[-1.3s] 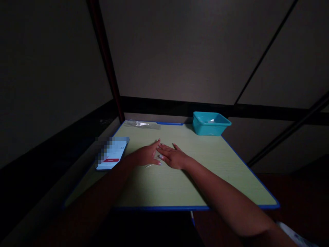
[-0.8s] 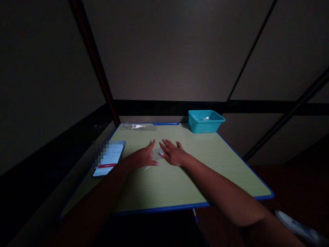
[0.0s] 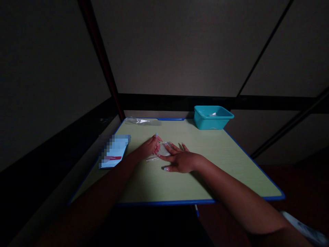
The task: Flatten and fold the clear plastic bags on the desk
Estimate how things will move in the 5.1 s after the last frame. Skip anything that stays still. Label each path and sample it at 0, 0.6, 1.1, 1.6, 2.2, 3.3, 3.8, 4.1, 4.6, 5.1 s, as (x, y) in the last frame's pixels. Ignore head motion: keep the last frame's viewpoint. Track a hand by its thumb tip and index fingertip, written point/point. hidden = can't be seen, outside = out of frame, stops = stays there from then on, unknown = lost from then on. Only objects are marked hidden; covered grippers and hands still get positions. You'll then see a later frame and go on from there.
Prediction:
clear plastic bag: (161, 152) (162, 152) (163, 150) (165, 149) (166, 143) (168, 143) (172, 149) (168, 153) (164, 152) (172, 153)
left hand: (159, 133)/(161, 143) (161, 136)/(164, 146) (162, 137)/(164, 146) (167, 157)/(169, 140) (165, 147)/(169, 139) (165, 140)/(166, 143) (169, 156)/(170, 152) (167, 155)/(168, 150) (167, 162)/(168, 144) (169, 168)/(175, 151)
right hand: (165, 172)/(160, 157) (180, 129)/(175, 129) (172, 135)/(168, 138) (173, 132)/(167, 137) (175, 130)/(169, 133) (175, 134)/(179, 137) (177, 137)/(176, 130) (168, 153)/(164, 141) (167, 156)/(166, 140) (174, 147)/(170, 136)

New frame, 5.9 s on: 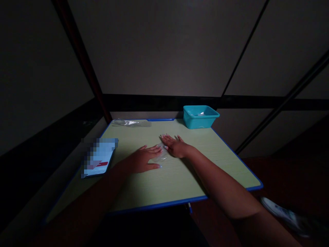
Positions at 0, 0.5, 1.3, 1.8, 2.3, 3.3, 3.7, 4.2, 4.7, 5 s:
clear plastic bag: (163, 153) (165, 149) (163, 147) (162, 149) (161, 150) (156, 149) (157, 152) (159, 153) (157, 154) (157, 154)
left hand: (158, 167)/(164, 152) (160, 160)/(164, 151) (160, 163)/(165, 153) (160, 163)/(165, 154) (160, 163)/(166, 154) (152, 144)/(151, 146) (154, 147)/(151, 145) (154, 151)/(153, 143) stops
right hand: (165, 147)/(160, 137) (170, 138)/(172, 137) (164, 143)/(167, 139) (161, 146)/(164, 145) (164, 153)/(157, 147) (166, 156)/(154, 142) (167, 156)/(153, 144) (167, 162)/(157, 141) (160, 159)/(155, 144) (157, 162)/(154, 144)

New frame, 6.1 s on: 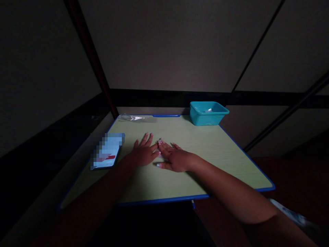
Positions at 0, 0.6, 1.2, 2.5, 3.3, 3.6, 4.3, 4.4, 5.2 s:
clear plastic bag: (159, 152) (162, 154) (161, 150) (159, 147) (163, 147) (163, 149) hidden hidden hidden
left hand: (159, 152)/(160, 142) (160, 148)/(159, 145) (158, 152)/(159, 145) (160, 153)/(158, 139) (161, 145)/(164, 135) (170, 156)/(166, 139) (166, 144)/(169, 132) (169, 148)/(173, 136) (168, 147)/(171, 133)
right hand: (156, 167)/(158, 144) (161, 165)/(157, 145) (170, 164)/(162, 162) (158, 152)/(160, 139) (165, 145)/(162, 135) (164, 145)/(162, 136) (157, 153)/(153, 142) (158, 155)/(152, 142) (157, 155)/(152, 140)

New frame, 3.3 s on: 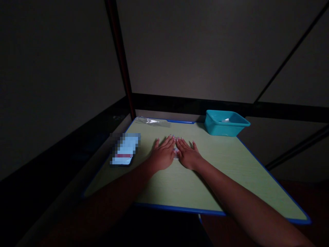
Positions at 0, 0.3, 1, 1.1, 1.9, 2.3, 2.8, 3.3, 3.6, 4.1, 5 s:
left hand: (175, 151)/(178, 141) (183, 163)/(179, 145) (180, 150)/(183, 138) (183, 155)/(187, 143) (182, 154)/(186, 140) (182, 157)/(187, 143) (178, 147)/(181, 134) (172, 140)/(174, 127) (168, 140)/(173, 127) (169, 140)/(175, 130) (170, 137)/(172, 130)
right hand: (177, 151)/(175, 141) (177, 151)/(175, 141) (170, 158)/(166, 146) (170, 160)/(165, 146) (169, 160)/(165, 144) (168, 159)/(164, 145) (168, 154)/(166, 140) (163, 163)/(161, 148) (163, 162)/(160, 148) (164, 162)/(159, 147) (177, 146)/(181, 141)

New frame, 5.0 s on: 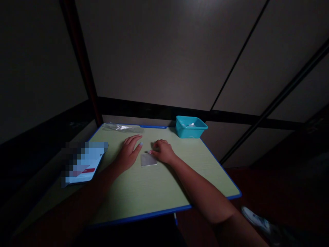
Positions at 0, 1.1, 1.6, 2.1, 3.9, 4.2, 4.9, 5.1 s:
clear plastic bag: (148, 159) (147, 151) (149, 146) (177, 123) (188, 125) stops
left hand: (141, 144)/(143, 137) (145, 150)/(144, 154) (145, 148)/(144, 151) (143, 144)/(141, 141) (140, 145)/(140, 142) (142, 147)/(143, 146) (141, 146)/(141, 145) (140, 144)/(139, 143)
right hand: (149, 152)/(154, 147) (151, 148)/(154, 147) (152, 146)/(157, 147) (182, 126)/(186, 114) (187, 123)/(189, 121) unknown

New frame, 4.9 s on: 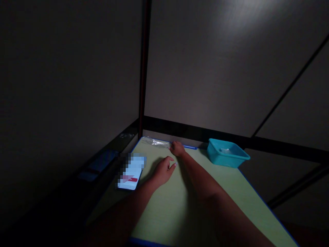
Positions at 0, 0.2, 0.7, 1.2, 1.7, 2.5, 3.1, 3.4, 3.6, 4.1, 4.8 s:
clear plastic bag: (157, 143) (156, 145) (177, 165) (183, 180) (186, 177) (182, 180) (184, 190) (184, 187) (187, 179) (182, 170) (183, 164)
left hand: (175, 164)/(174, 163) (174, 162)/(172, 161) (169, 152)/(174, 155) (184, 172)/(181, 172) (172, 154)/(175, 163) (170, 152)/(175, 163) (184, 171)/(190, 170) (182, 166)/(190, 165) (178, 162)/(185, 158) (172, 154)/(174, 148) (162, 148)/(166, 145)
right hand: (169, 148)/(171, 146) (169, 148)/(170, 149) (187, 166)/(188, 170) (187, 171)/(184, 172) (194, 164)/(194, 172) (199, 160)/(194, 159) (188, 168)/(183, 172) (198, 161)/(191, 164) (210, 156)/(201, 155) (190, 169)/(190, 169) (196, 162)/(197, 167)

